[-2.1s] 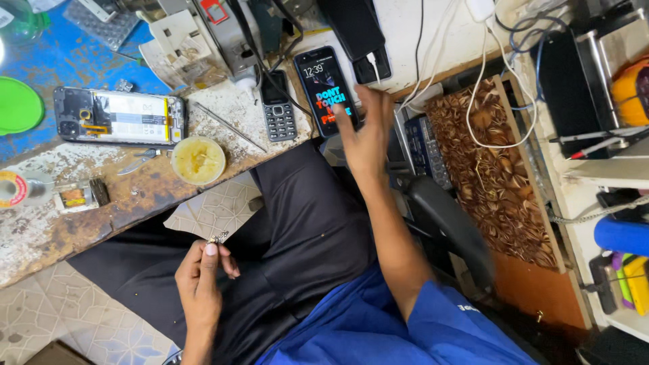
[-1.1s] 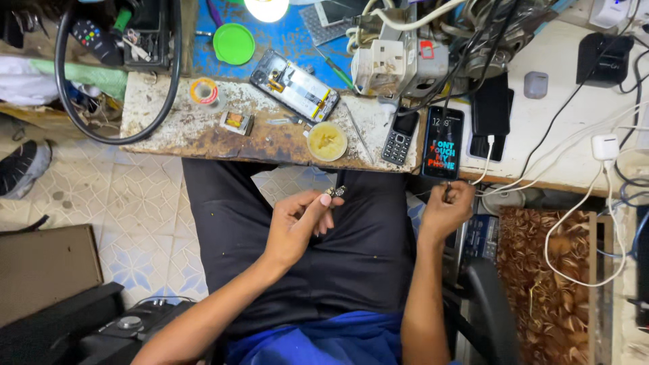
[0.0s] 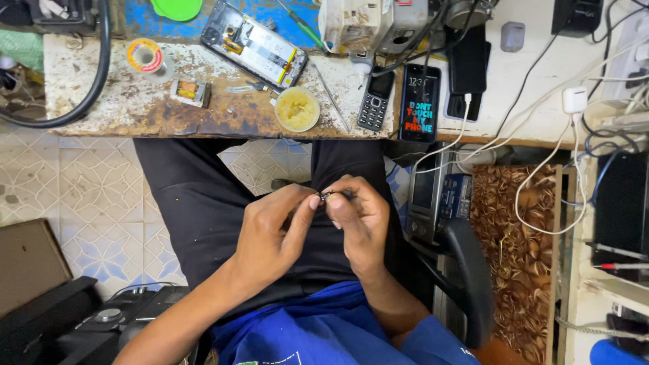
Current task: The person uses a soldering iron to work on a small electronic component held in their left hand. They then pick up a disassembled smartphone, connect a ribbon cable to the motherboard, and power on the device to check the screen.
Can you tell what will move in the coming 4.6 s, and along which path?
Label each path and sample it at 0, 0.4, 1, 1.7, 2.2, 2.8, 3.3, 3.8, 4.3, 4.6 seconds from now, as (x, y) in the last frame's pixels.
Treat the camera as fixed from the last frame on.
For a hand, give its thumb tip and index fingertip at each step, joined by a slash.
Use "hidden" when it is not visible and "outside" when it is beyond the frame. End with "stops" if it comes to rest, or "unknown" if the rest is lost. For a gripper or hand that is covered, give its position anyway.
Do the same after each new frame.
black charging cable: (343, 195) (345, 197) (358, 197) (350, 228) (328, 197) (325, 198) (326, 197) (326, 193) (322, 192) (321, 191)
left hand: (315, 197)/(324, 196) (319, 201)/(323, 208) (301, 195)/(312, 207) (304, 192)/(309, 215) (309, 193)/(317, 201) (306, 195)/(312, 205) stops
right hand: (332, 195)/(330, 190) (331, 198)/(331, 201) (347, 197)/(336, 192) (378, 231)/(321, 212) (329, 203)/(335, 200) (327, 201)/(329, 199) (338, 200)/(333, 192) (336, 195)/(332, 186) (331, 197)/(328, 187) (330, 195)/(327, 188)

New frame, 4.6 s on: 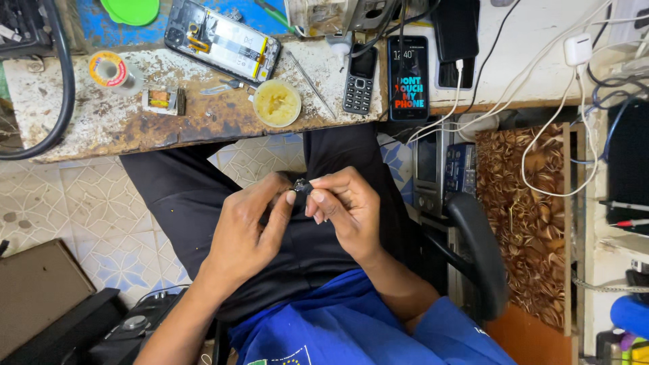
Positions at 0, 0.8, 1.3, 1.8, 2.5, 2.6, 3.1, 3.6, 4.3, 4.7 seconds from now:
small circuit board: (300, 185) (213, 128) (207, 119) (204, 118) (200, 116) (201, 115) (216, 113) (211, 127) (297, 115) (305, 109)
black charging cable: (308, 188) (228, 139) hidden hidden hidden hidden (271, 127) (290, 123) (316, 118) (322, 115)
small metal block with orange label: (162, 100) (162, 100) (162, 100) (163, 97) (241, 124) (238, 121) (246, 121) (230, 111) stops
left hand: (290, 192)/(295, 204) (213, 154)/(209, 137) (222, 152)/(220, 132) (223, 160)/(222, 132) (213, 149)/(213, 124) (217, 150)/(217, 125) (227, 142)/(222, 119) (223, 143)/(222, 132) (193, 45)/(183, 2) (187, 50)/(190, 14)
right hand: (317, 191)/(313, 184) (229, 144)/(232, 142) (210, 118)/(201, 111) (164, 113)/(129, 85) (239, 133)/(215, 118) (236, 136)/(215, 118) (297, 167)/(298, 141) (235, 125)/(216, 91) (312, 120)/(306, 118) (321, 124)/(314, 127)

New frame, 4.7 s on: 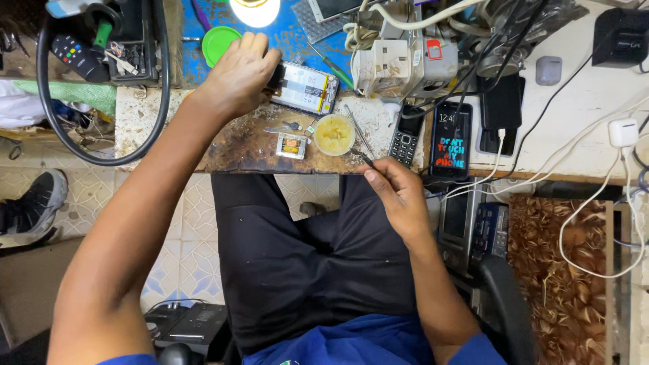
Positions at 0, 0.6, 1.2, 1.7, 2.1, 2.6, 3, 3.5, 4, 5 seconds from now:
small circuit board: (356, 156) (342, 101) (352, 125) (374, 196) (402, 213) (367, 250) (349, 248) (343, 244) (339, 243) (343, 238)
disassembled smartphone: (294, 86) (288, 88) (273, 74) (309, 191) (329, 199) (305, 185) (300, 189) stops
black charging cable: (370, 163) (358, 115) (368, 136) (382, 210) (409, 230) (375, 267) (360, 262) (352, 257) (347, 256) (357, 256)
left hand: (259, 91)/(268, 64) (258, 106)/(263, 69) (253, 72)/(243, 60) (299, 175)/(292, 168) (331, 287)/(357, 192) (323, 224)/(338, 179) (324, 228)/(342, 189) (315, 222)/(332, 183) (332, 243)/(337, 189) (341, 245)/(331, 179)
right hand: (369, 171)/(361, 172) (346, 114)/(344, 114) (357, 141)/(351, 137) (372, 214)/(366, 225) (392, 235)/(393, 255) (377, 278)/(375, 258) (361, 266)/(361, 259) (352, 262)/(353, 257) (345, 258)/(349, 262) (353, 256)/(355, 260)

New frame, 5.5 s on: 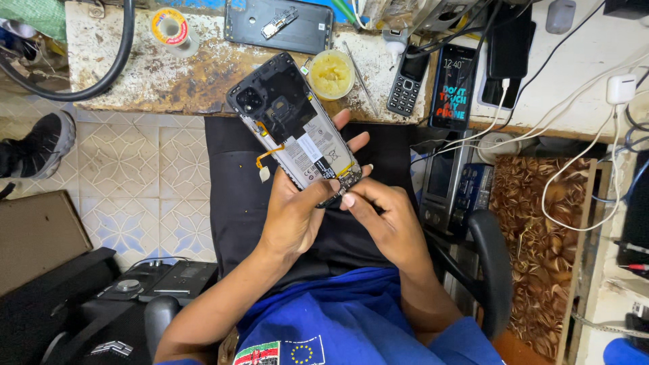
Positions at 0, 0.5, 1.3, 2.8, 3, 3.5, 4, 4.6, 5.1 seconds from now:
disassembled smartphone: (294, 129) (292, 125) (290, 130) (300, 133) (300, 134) (300, 134) (303, 135) stops
left hand: (341, 183)/(336, 123) (347, 185)/(330, 113) (349, 184)/(334, 124) (348, 193)/(339, 133) (347, 196)/(345, 138) (348, 193)/(339, 132) (349, 194)/(344, 136) (346, 197)/(340, 135) (349, 196)/(344, 142)
right hand: (346, 197)/(344, 211) (345, 191)/(341, 207) (341, 188)/(359, 160) (351, 178)/(346, 174) (354, 177)/(346, 173) (354, 179)/(348, 174) (351, 179)/(347, 174) (350, 181)/(348, 175) (352, 184)/(352, 179)

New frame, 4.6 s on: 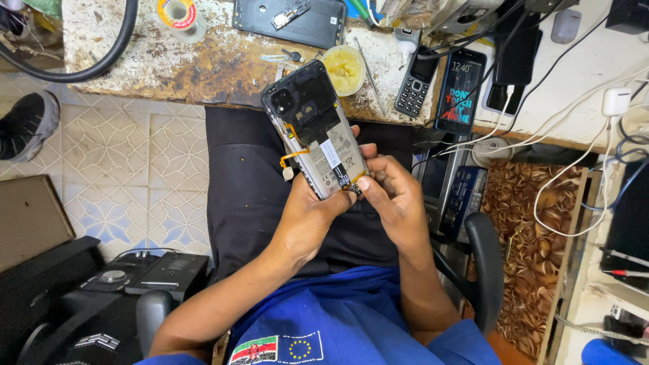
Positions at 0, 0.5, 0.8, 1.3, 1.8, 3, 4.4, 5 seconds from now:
disassembled smartphone: (315, 132) (316, 134) (315, 136) (312, 132) (314, 133) (310, 133) (307, 133) (376, 143)
left hand: (357, 195)/(354, 133) (362, 195)/(358, 140) (360, 195)/(356, 140) (359, 198)/(352, 132) (360, 195)/(355, 137) (361, 189)/(357, 137) (333, 166)/(353, 140) (394, 205)/(349, 140)
right hand: (361, 180)/(359, 173) (363, 183)/(361, 177) (363, 185)/(359, 177) (380, 174)/(359, 172) (365, 173)/(371, 163) (364, 180)/(367, 169) (348, 193)/(352, 174) (374, 175)/(376, 171)

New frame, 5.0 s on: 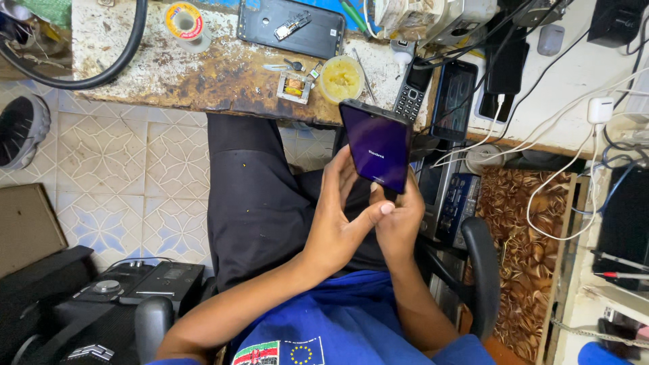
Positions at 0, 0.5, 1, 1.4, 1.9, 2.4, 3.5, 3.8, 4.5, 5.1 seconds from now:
disassembled smartphone: (376, 147) (379, 138) (376, 131) (373, 125) stops
left hand: (394, 207)/(350, 145) (376, 196)/(349, 144) (373, 193)/(347, 142) (374, 188)/(348, 137) (369, 189)/(348, 136) (371, 190)/(350, 136) stops

